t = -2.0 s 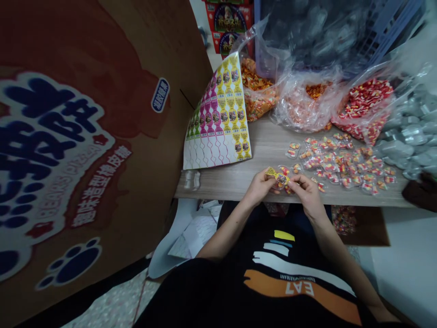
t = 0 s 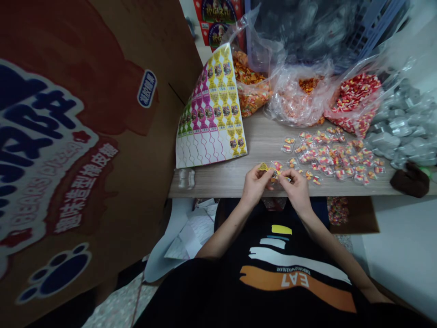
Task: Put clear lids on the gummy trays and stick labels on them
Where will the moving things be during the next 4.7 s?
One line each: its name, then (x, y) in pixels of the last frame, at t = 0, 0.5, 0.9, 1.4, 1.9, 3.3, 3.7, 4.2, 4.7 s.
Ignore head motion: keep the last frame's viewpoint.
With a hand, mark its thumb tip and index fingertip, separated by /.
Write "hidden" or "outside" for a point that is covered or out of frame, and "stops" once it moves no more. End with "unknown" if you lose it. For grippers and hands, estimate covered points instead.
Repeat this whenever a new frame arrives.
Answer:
yellow candy-shaped label: (272, 172) (270, 174) (275, 173) (279, 173) (278, 177) (278, 175) (280, 177) (283, 187) hidden
small clear gummy tray: (274, 177) (274, 177) (278, 179) (279, 179) (279, 180) (279, 178) (283, 178) (285, 187) hidden
left hand: (278, 170)/(272, 171) (274, 171)/(270, 171) (278, 172)/(277, 178) (274, 173)/(275, 172) (276, 177)/(278, 183) (279, 175)/(278, 171) (279, 174)/(280, 172) (289, 176)/(286, 179) (226, 156)/(223, 161)
right hand: (279, 174)/(280, 180) (284, 176)/(289, 182) (281, 175)/(282, 178) (284, 174)/(282, 178) (279, 179)/(278, 168) (279, 181)/(282, 182) (280, 179)/(288, 172) (285, 180)/(287, 177) (348, 187)/(347, 187)

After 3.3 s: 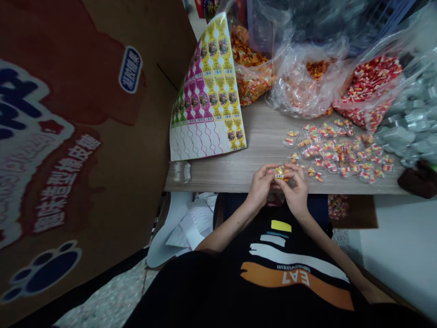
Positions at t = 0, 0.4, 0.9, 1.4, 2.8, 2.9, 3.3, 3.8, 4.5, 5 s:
sheet of green, pink and yellow labels: (208, 100) (208, 100) (208, 100) (208, 100) (228, 94) (225, 91) (215, 93) (216, 95) (216, 101) (216, 102)
yellow candy-shaped label: (279, 172) (280, 174) (284, 184) hidden hidden hidden hidden hidden hidden hidden
small clear gummy tray: (280, 175) (283, 175) (285, 184) hidden hidden hidden hidden hidden hidden hidden
left hand: (279, 172)/(279, 168) (280, 171)/(280, 168) (290, 173)/(286, 176) (223, 150)/(220, 155) (277, 141)/(273, 155) (274, 142)/(271, 156) (265, 148)/(262, 163) (265, 153)/(259, 170) (262, 152)/(263, 163) (261, 154)/(256, 167)
right hand: (279, 178)/(282, 180) (281, 176)/(289, 169) (286, 178)/(288, 174) (354, 188)/(352, 187) (279, 142)/(274, 144) (276, 143)/(270, 146) (268, 149)/(263, 151) (270, 152)/(265, 156) (267, 152)/(262, 155) (265, 154)/(262, 158)

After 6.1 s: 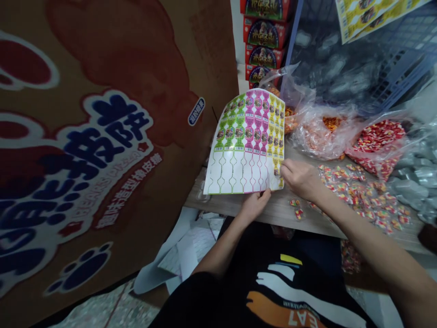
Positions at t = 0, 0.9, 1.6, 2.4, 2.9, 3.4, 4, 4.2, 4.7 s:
sheet of green, pink and yellow labels: (249, 140) (238, 148) (235, 171) stops
yellow candy-shaped label: (278, 167) hidden (297, 208) (297, 209) (295, 206) (294, 206) stops
small clear gummy tray: hidden (297, 204) (302, 212) (298, 213) (299, 212) stops
left hand: (268, 190)/(270, 198) (277, 189)/(281, 199) (301, 206)/(297, 211) (297, 210)/(296, 212) (299, 213)/(298, 214) (298, 214)/(298, 214) (298, 211)/(294, 214) (297, 208)/(296, 210) (295, 205)/(293, 210)
right hand: (282, 171)/(282, 174) (307, 204)/(302, 200) (309, 214)/(309, 219) (310, 217)/(310, 221) (308, 213)/(308, 219) (306, 212)/(306, 219) (299, 211)/(300, 217) (297, 210)/(298, 216) (303, 209)/(303, 211)

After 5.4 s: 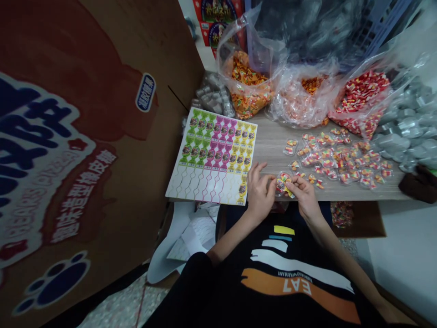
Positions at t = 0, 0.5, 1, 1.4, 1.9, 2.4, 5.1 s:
yellow candy-shaped label: (285, 186) (283, 181) (290, 169) (280, 177) (280, 175) (282, 176) (349, 222)
small clear gummy tray: (282, 184) (282, 183) (282, 166) (282, 176) (283, 177) (284, 178) (345, 221)
left hand: (273, 180)/(276, 180) (276, 179)/(280, 183) (281, 167)/(285, 167) (281, 168)/(281, 167) (278, 170)/(279, 168) (281, 170)/(280, 170) (248, 220)/(247, 214)
right hand: (286, 182)/(287, 184) (284, 180)/(287, 181) (278, 175)/(282, 171) (286, 180)/(283, 180) (278, 182)/(281, 173) (284, 180)/(287, 172) (343, 220)/(341, 217)

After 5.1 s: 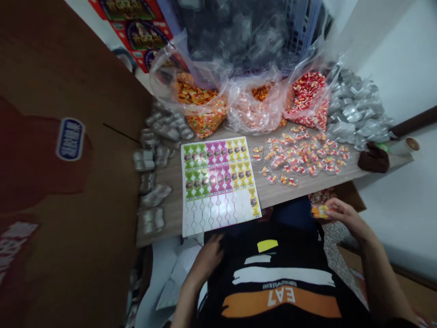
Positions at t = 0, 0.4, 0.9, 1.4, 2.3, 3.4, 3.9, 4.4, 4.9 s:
sheet of green, pink and yellow labels: (219, 182) (219, 182) (219, 182) (219, 182) (190, 134) (199, 141) (206, 139) stops
yellow candy-shaped label: (253, 202) (253, 202) (253, 202) (253, 202) (253, 202) (253, 202) (238, 173) stops
right hand: (316, 211)/(317, 208) (349, 202)/(350, 198) (332, 194)/(330, 192) (254, 215)/(255, 219) (218, 179)/(220, 159) (239, 176)/(234, 168) (250, 182)/(247, 185) stops

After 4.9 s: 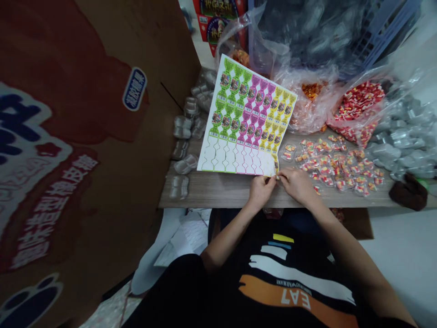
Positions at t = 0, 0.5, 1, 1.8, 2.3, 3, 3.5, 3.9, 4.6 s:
sheet of green, pink and yellow labels: (247, 120) (248, 118) (239, 112) (243, 119) stops
yellow candy-shaped label: (277, 167) (281, 147) (360, 186) (311, 180) (325, 174) (310, 181) (305, 182) (304, 181) (299, 181)
small clear gummy tray: hidden hidden (288, 157) (288, 157) (289, 152) (292, 182) (292, 183) (292, 183) (291, 179)
left hand: (275, 177)/(277, 185) (264, 174)/(266, 181) (231, 170)/(231, 177) (295, 177)/(287, 183) (291, 156)/(286, 149) (299, 179)/(295, 175) (299, 188)/(299, 180) (298, 187)/(299, 183) (294, 179)/(291, 179)
right hand: (281, 176)/(278, 179) (285, 151)/(281, 153) (348, 168)/(342, 167) (302, 188)/(299, 186) (316, 184)/(314, 186) (303, 183)/(303, 188) (300, 185)/(300, 189) (298, 183)/(299, 188) (291, 181)/(292, 188)

